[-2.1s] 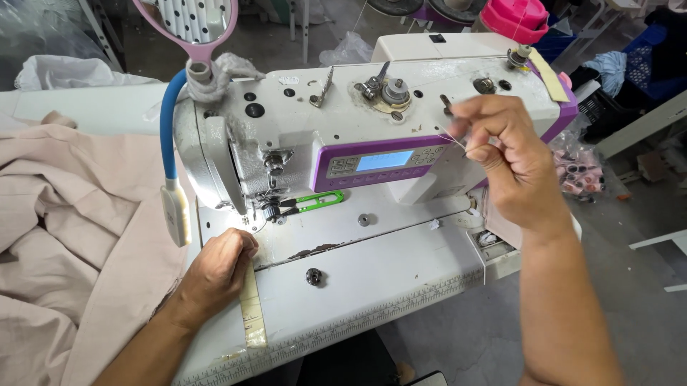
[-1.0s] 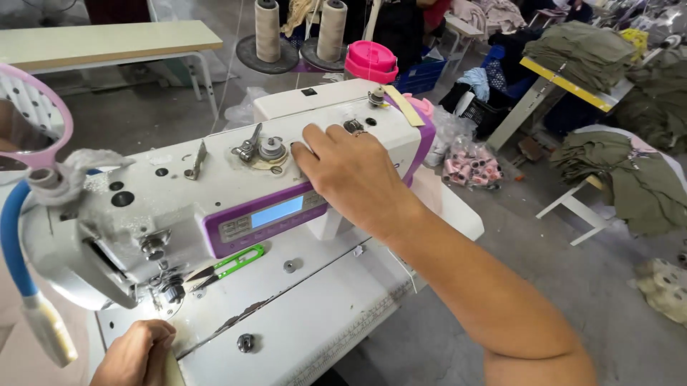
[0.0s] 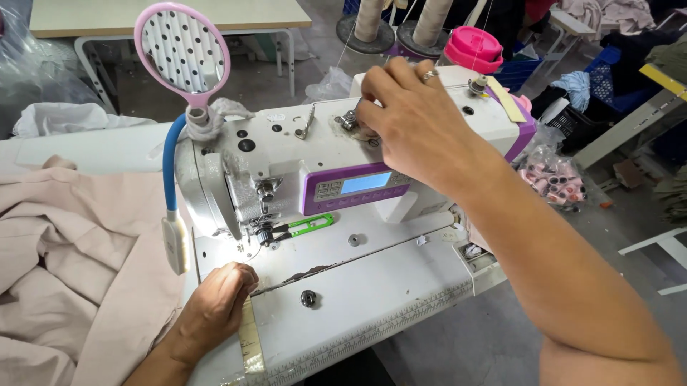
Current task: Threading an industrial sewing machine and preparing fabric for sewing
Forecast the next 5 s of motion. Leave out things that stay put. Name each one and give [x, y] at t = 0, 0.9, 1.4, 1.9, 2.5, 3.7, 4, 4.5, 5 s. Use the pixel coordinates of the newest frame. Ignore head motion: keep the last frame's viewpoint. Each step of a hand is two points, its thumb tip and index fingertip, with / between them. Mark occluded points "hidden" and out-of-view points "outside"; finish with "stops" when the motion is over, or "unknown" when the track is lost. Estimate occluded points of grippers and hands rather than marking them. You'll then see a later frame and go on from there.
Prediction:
thin beige sewing thread: [363, 109] hidden hidden hidden hidden [374, 113] [372, 120] [382, 110] [365, 108]
right hand: [385, 124]/[374, 117] [376, 106]/[367, 104] [380, 107]/[370, 112] [374, 127]/[364, 121] [369, 115]/[366, 110] [379, 106]/[376, 106] [387, 139]/[376, 122] [394, 125]/[386, 114] [368, 105]/[368, 105]

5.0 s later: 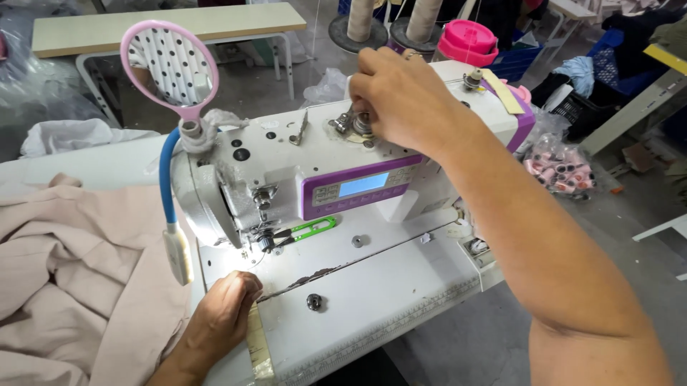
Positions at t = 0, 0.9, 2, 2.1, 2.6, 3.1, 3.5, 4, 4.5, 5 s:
thin beige sewing thread: [359, 107] [356, 102] [305, 282] stops
left hand: [254, 290]/[253, 298] [253, 291]/[257, 295] [272, 307]/[261, 313] [272, 307]/[261, 313] [268, 304]/[259, 311] stops
right hand: [361, 104]/[361, 104] [358, 96]/[353, 98] [340, 268]/[335, 263] [338, 268]/[335, 265] [337, 269]/[335, 266] [340, 266]/[337, 265] [340, 265]/[337, 263] [341, 266]/[338, 264] [335, 270]/[340, 269] [335, 269]/[339, 268]

